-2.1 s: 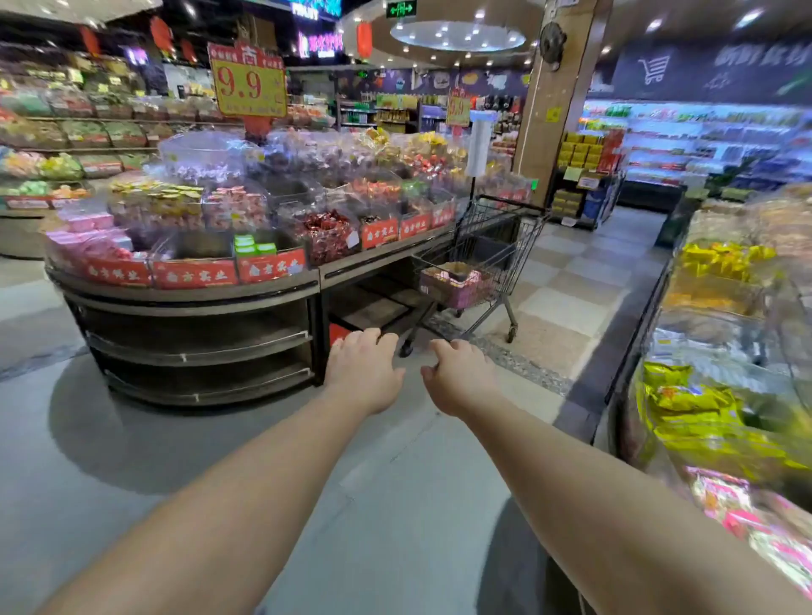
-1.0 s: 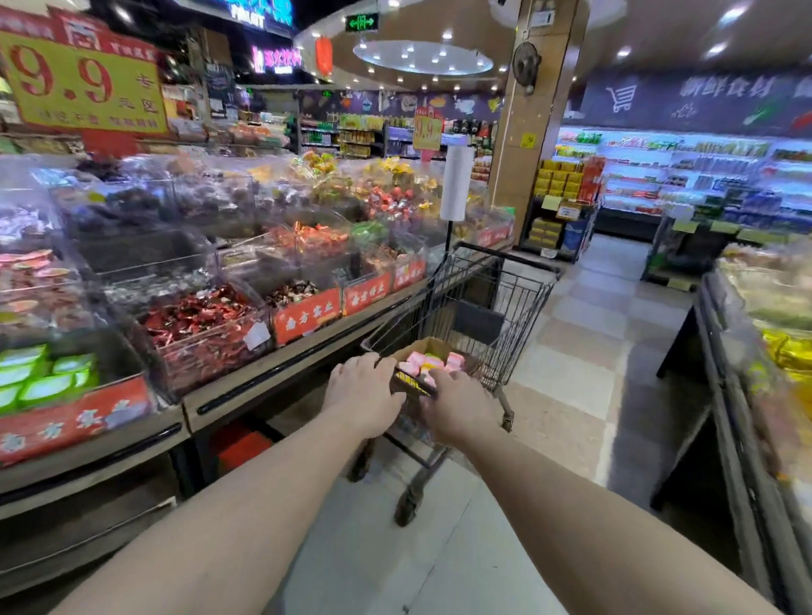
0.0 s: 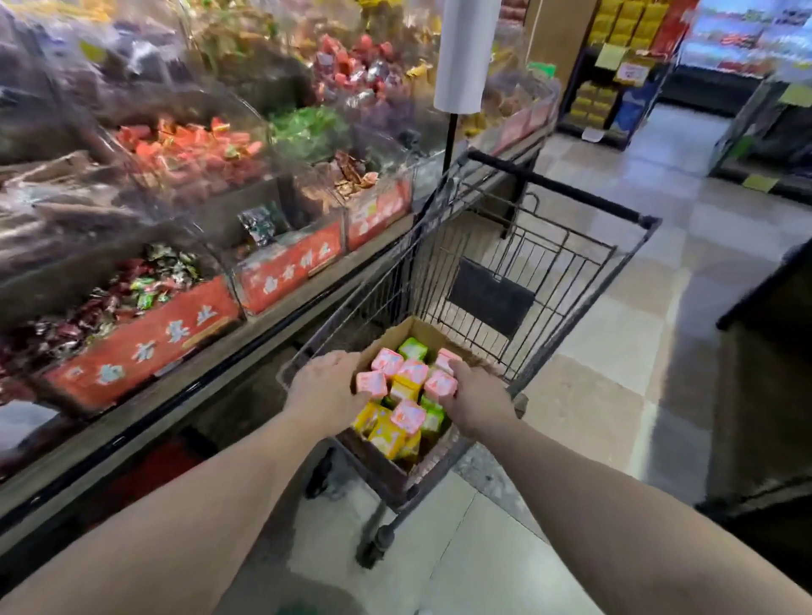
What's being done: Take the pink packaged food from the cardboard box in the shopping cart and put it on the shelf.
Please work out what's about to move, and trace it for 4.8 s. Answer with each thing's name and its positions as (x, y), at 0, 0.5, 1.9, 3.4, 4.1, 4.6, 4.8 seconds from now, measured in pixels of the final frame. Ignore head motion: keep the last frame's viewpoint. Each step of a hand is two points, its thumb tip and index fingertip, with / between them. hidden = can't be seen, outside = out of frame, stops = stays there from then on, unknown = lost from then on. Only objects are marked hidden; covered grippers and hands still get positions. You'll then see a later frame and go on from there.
pink-lidded square snack tub: (370, 383) (370, 383) (376, 386) outside hidden hidden hidden
pink-lidded square snack tub: (407, 416) (407, 416) (407, 417) outside hidden hidden outside
left hand: (372, 387)/(362, 351) (363, 369)/(362, 343) (376, 400)/(370, 378) outside unknown
right hand: (440, 390)/(449, 358) (421, 376)/(435, 353) (410, 420)/(424, 412) outside unknown

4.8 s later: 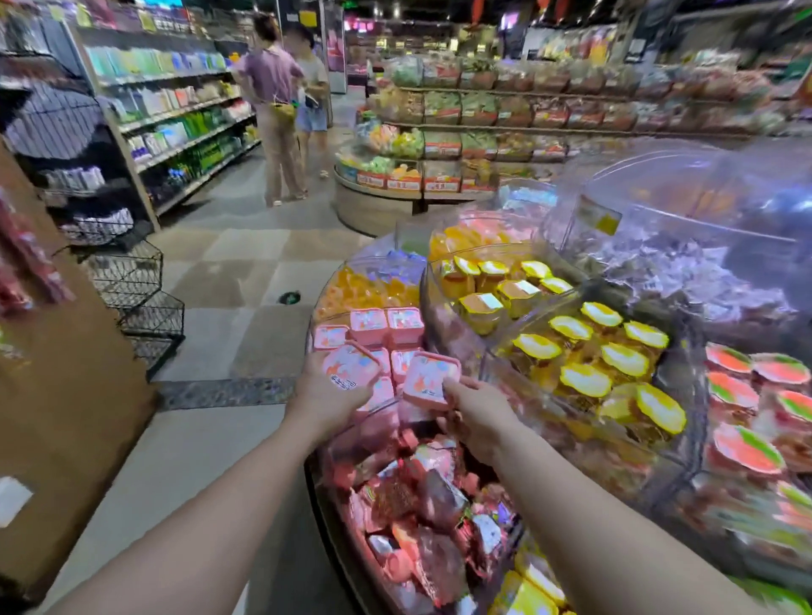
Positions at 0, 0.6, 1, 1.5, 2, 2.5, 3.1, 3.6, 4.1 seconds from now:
pink-lidded square snack tub: (350, 368) (331, 329) (336, 334) (339, 337) (353, 335) (365, 345) (362, 349) (366, 340) (366, 340)
pink-lidded square snack tub: (430, 378) (382, 355) (389, 353) (414, 345) stops
left hand: (373, 387)/(335, 355) (335, 352)/(330, 319) (337, 355)/(337, 322) (341, 357)/(342, 327) (354, 356)/(355, 325) (346, 355)/(353, 336) (353, 344)/(362, 340) (348, 354)/(355, 341) (395, 396)/(403, 360)
right hand: (444, 384)/(436, 387) (390, 361)/(383, 364) (383, 352)/(414, 373) (411, 356)/(410, 359) (361, 343)/(364, 349) (372, 355)/(367, 359) (365, 360)/(365, 367) (363, 360)/(356, 370) (410, 409)/(454, 396)

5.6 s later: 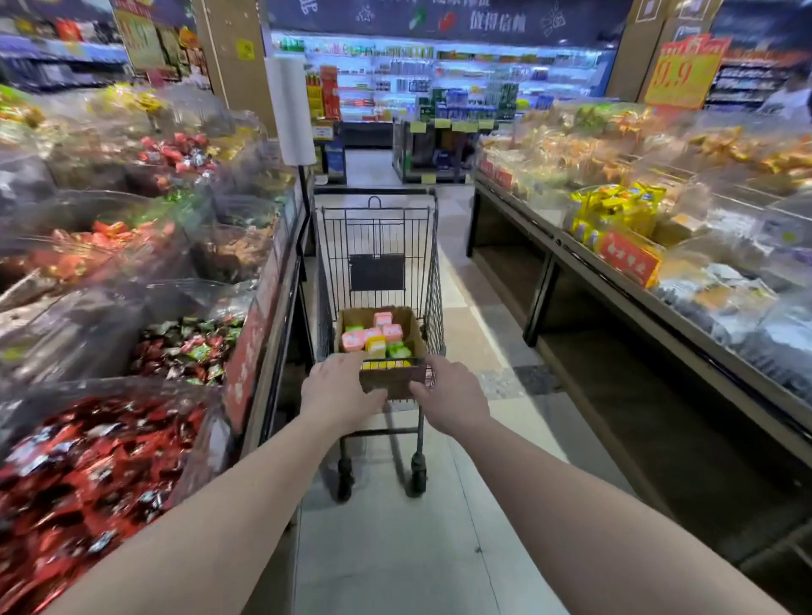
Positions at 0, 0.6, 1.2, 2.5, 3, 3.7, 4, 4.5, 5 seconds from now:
pink-lidded square snack tub: (392, 332) (392, 332) (392, 332) (390, 330) (383, 317) (361, 330) (362, 323) (359, 289) (334, 300)
pink-lidded square snack tub: (382, 318) (382, 318) (382, 318) (382, 318) (382, 318) (381, 320) (379, 316) (379, 287) (355, 281)
left hand: (386, 388)/(366, 351) (375, 298)/(355, 284) (368, 296)/(352, 294) (376, 328)/(359, 326) (378, 315)/(362, 317) (364, 321)/(354, 335) (364, 317)/(356, 325) (360, 285)/(357, 290) (338, 293)/(330, 302)
right hand: (411, 382)/(423, 359) (400, 295)/(406, 283) (395, 296)/(396, 291) (388, 326)/(393, 327) (389, 317)/(384, 314) (383, 312)/(386, 322) (382, 318)/(381, 319) (384, 289)/(380, 288) (366, 282)/(358, 277)

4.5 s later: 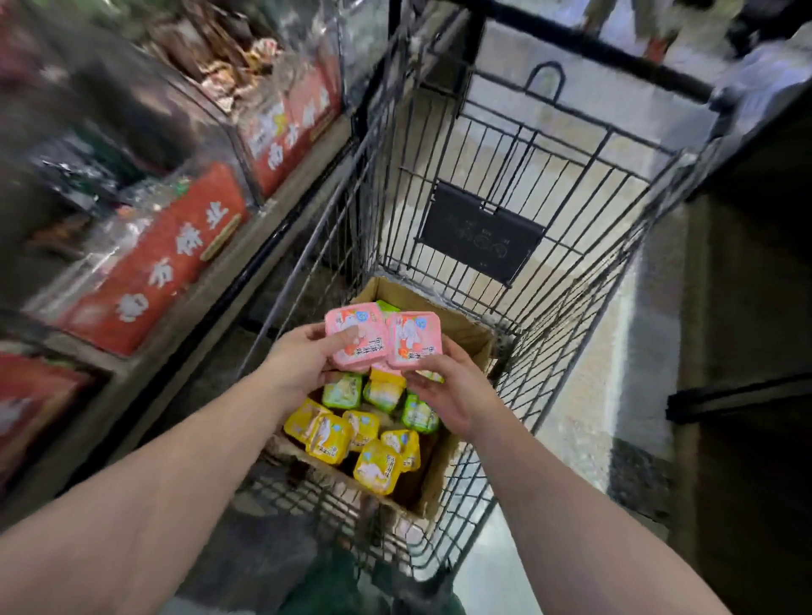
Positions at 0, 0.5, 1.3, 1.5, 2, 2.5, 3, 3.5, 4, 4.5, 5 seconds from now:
pink-lidded square snack tub: (357, 335) outside hidden hidden hidden hidden hidden hidden hidden hidden hidden
pink-lidded square snack tub: (414, 339) outside hidden hidden hidden hidden hidden hidden hidden hidden hidden
left hand: (358, 333)/(356, 332) outside unknown
right hand: (410, 366)/(418, 335) outside unknown

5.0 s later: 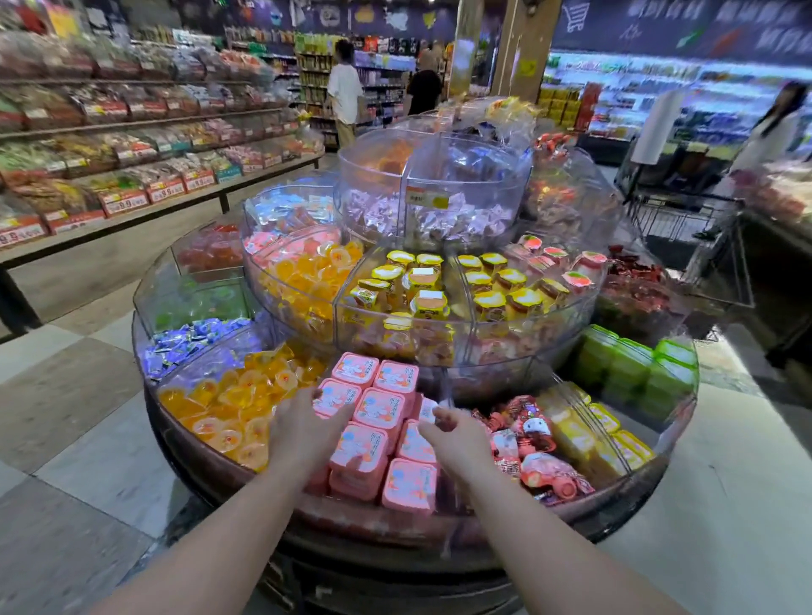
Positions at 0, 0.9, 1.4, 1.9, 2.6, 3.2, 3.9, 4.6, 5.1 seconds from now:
left hand: (353, 403)/(318, 392) (803, 356)/(763, 322) (765, 284)/(739, 264) (802, 266)/(778, 252) (714, 243)/(694, 236) (682, 262)/(666, 258) (658, 293)/(640, 292) (658, 293)/(638, 290) (656, 291)/(651, 294)
right hand: (420, 419)/(432, 409) outside (799, 292)/(799, 288) outside (741, 246)/(741, 243) (703, 259)/(698, 258) (665, 295)/(659, 291) (667, 295)/(660, 289) (662, 291)/(648, 285)

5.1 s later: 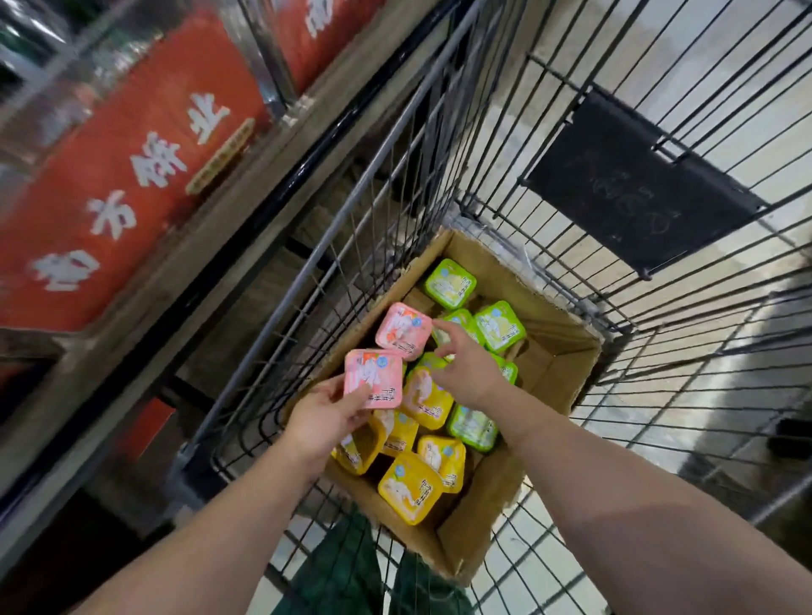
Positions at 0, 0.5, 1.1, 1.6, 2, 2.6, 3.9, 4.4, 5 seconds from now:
pink-lidded square snack tub: (373, 378) (355, 381) (333, 413) outside hidden hidden hidden hidden hidden
pink-lidded square snack tub: (403, 331) (405, 330) (429, 421) hidden hidden hidden hidden hidden hidden
left hand: (370, 388)/(367, 380) (350, 393)/(344, 388) (322, 430)/(331, 423) unknown
right hand: (429, 373)/(431, 319) (394, 361)/(425, 313) (410, 485)/(449, 378) unknown

